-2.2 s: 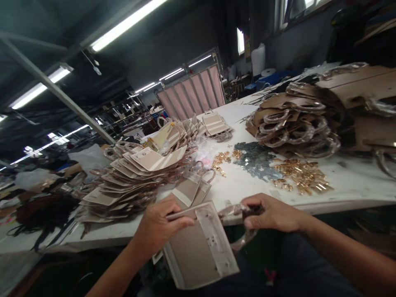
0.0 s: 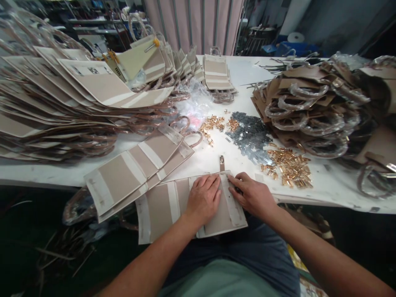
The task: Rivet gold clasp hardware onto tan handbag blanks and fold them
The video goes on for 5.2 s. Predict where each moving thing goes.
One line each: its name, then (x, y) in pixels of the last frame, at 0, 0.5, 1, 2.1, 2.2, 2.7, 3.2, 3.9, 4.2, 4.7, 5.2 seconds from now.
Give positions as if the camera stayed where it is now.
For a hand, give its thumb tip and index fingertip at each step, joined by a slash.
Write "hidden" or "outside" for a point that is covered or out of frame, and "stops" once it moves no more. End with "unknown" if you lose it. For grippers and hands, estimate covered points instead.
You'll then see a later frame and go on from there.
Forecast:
small hand tool with wrapped handle: (238, 191) (246, 177) (253, 164) (232, 173) (231, 172) (232, 176) (245, 153) (229, 133) (227, 131) (235, 122) (243, 189)
small gray metal backing plate: hidden hidden hidden hidden hidden hidden hidden hidden hidden (228, 126) (231, 195)
left hand: (220, 192)/(223, 179) (218, 189)/(222, 176) (217, 190)/(221, 177) (219, 190)/(220, 178) (219, 189)/(220, 177) (221, 181)/(223, 180) (219, 180)/(223, 180) (221, 180)/(223, 180) (219, 181)/(222, 180) (218, 180)/(221, 180) (222, 181)/(223, 180)
right hand: (233, 188)/(227, 177) (231, 186)/(226, 175) (245, 164)/(242, 161) (226, 179)/(223, 180) (226, 178)/(222, 180) (226, 179)/(226, 179) (233, 154)/(233, 157) (228, 134)/(229, 134) (226, 134)/(227, 134) (230, 127)/(229, 129) (232, 194)/(232, 194)

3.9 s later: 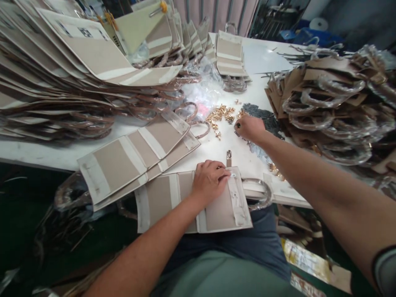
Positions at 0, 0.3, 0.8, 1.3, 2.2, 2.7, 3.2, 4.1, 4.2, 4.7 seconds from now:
small hand tool with wrapped handle: (239, 125) (236, 122) (248, 112) (252, 188) (249, 191) (248, 190) (273, 190) (247, 163) (239, 162) (244, 170)
small gray metal backing plate: hidden hidden (239, 116) (236, 193) stops
left hand: (227, 176)/(230, 176) (225, 177)/(228, 176) (224, 176)/(228, 176) (228, 176)/(230, 176) (228, 177)/(230, 176) (228, 177)/(230, 176) (228, 176)/(230, 175) (229, 174)/(230, 172) (227, 172)/(226, 167) (228, 172)/(220, 175)
right hand: (238, 126)/(238, 126) (235, 126)/(236, 126) (243, 118)/(240, 120) (239, 193)/(238, 192) (241, 193)/(237, 195) (240, 192)/(238, 194) (255, 176)/(258, 183) (251, 142)/(254, 161) (232, 150)/(239, 169) (241, 150)/(248, 170)

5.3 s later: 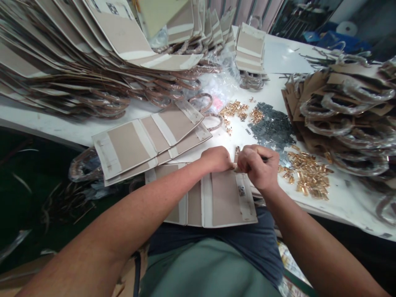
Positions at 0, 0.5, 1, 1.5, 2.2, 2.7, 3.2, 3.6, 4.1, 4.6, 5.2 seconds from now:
small hand tool with wrapped handle: (251, 163) (261, 159) (260, 163) (261, 165) (262, 166) (278, 182) (268, 179) (265, 179) (248, 189) (268, 186) (271, 189)
left hand: (237, 168)/(227, 167) (234, 166)/(228, 168) (235, 165)/(228, 167) (235, 165)/(230, 164) (235, 224)/(246, 198) (236, 221)/(245, 194) (237, 222)/(245, 194) (236, 221)/(245, 194) (236, 221)/(246, 193) (235, 223)/(244, 196) (238, 223)/(245, 196)
right hand: (245, 148)/(252, 169) (257, 144)/(260, 167) (265, 141)/(268, 164) (253, 149)/(257, 169) (254, 148)/(256, 169) (287, 161)/(288, 178) (290, 158)/(286, 175) (268, 163)/(270, 181) (232, 179)/(245, 197) (274, 168)/(276, 192) (267, 177)/(269, 197)

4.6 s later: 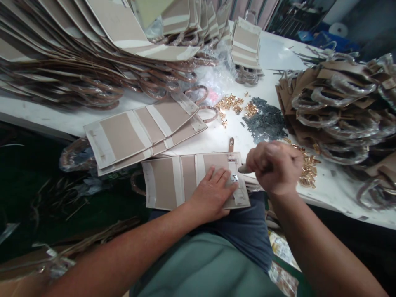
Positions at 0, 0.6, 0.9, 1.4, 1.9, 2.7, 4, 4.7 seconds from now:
tan handbag blank with wrapped handles: (189, 181) (189, 181) (191, 180) (205, 207) (261, 251) (231, 239) (227, 230) (226, 243)
small hand tool with wrapped handle: (257, 166) (260, 171) (267, 226) (287, 216) hidden hidden hidden hidden
left hand: (228, 209)/(237, 183) (231, 208)/(237, 183) (230, 207)/(237, 184) (186, 199)/(189, 162) unknown
right hand: (262, 148)/(264, 171) (257, 160)/(258, 180) (260, 196)/(257, 213) (286, 192)/(265, 169) outside/(386, 225) (272, 168)/(256, 190) (240, 190)/(245, 193) (247, 201)/(245, 209)

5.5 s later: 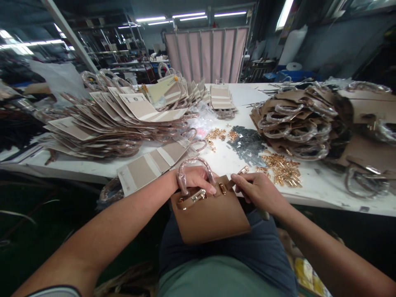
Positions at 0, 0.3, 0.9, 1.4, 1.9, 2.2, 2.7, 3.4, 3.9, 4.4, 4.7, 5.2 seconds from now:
tan handbag blank with wrapped handles: (210, 214) (213, 215) (213, 223) (214, 223) (213, 215) (213, 212) (214, 210) (221, 199) (215, 195) (216, 182) (238, 201) (272, 216)
small hand tool with wrapped handle: (264, 210) hidden hidden hidden hidden (266, 216) (257, 219) (251, 213) (249, 207) (267, 182) (293, 146) (270, 167)
left hand: (217, 196)/(221, 193) (220, 194)/(221, 191) (220, 203)/(221, 202) (219, 199)/(220, 203) (219, 201)/(220, 200) (218, 194)/(223, 191) (220, 190)/(223, 189) (205, 186)/(201, 172) (188, 174)/(195, 174) (213, 206)/(212, 170) (198, 166)/(174, 131) (185, 174)/(178, 162)
right hand: (232, 175)/(237, 194) (226, 188)/(233, 199) (223, 191)/(229, 197) (222, 192)/(227, 202) (227, 187)/(233, 204) (236, 183)/(242, 199) (228, 185)/(233, 198) (238, 181)/(241, 195) (237, 178)/(238, 184) (210, 191)/(216, 170) (256, 172)/(253, 168) (260, 176)/(258, 166)

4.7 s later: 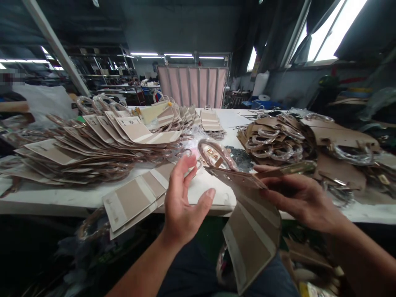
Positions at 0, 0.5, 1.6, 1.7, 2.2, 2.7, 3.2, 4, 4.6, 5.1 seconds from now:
tan handbag blank with wrapped handles: (251, 223) (280, 235) (255, 215) (254, 216) (254, 211) (252, 207) (250, 209) (261, 217) (267, 220) (226, 211)
small hand tool with wrapped handle: (288, 170) (269, 187) (246, 175) (240, 180) (233, 191) (230, 194) (219, 194) (235, 195) (236, 207) hidden
small gray metal backing plate: hidden (248, 200) (225, 194) (224, 194) (226, 192) (224, 191) hidden hidden (226, 195) hidden
small gray metal backing plate: hidden (240, 223) (224, 210) (224, 210) (225, 206) (223, 205) (224, 207) (225, 210) (226, 210) hidden
left hand: (213, 191)/(189, 159) (196, 199)/(185, 186) (224, 211)/(226, 216) (224, 210)/(227, 214) (225, 207)/(228, 210) (225, 205)/(226, 210) (224, 209)/(226, 212) (227, 212)/(228, 213) (226, 213)/(226, 215) (224, 216)/(224, 198)
right hand: (263, 193)/(257, 189) (263, 195)/(258, 186) (235, 171)/(235, 173) (241, 168)/(240, 173) (239, 181)/(240, 189) (223, 190)/(227, 199) (210, 190)/(218, 200) (227, 189)/(232, 202) (232, 202)/(229, 197) unknown

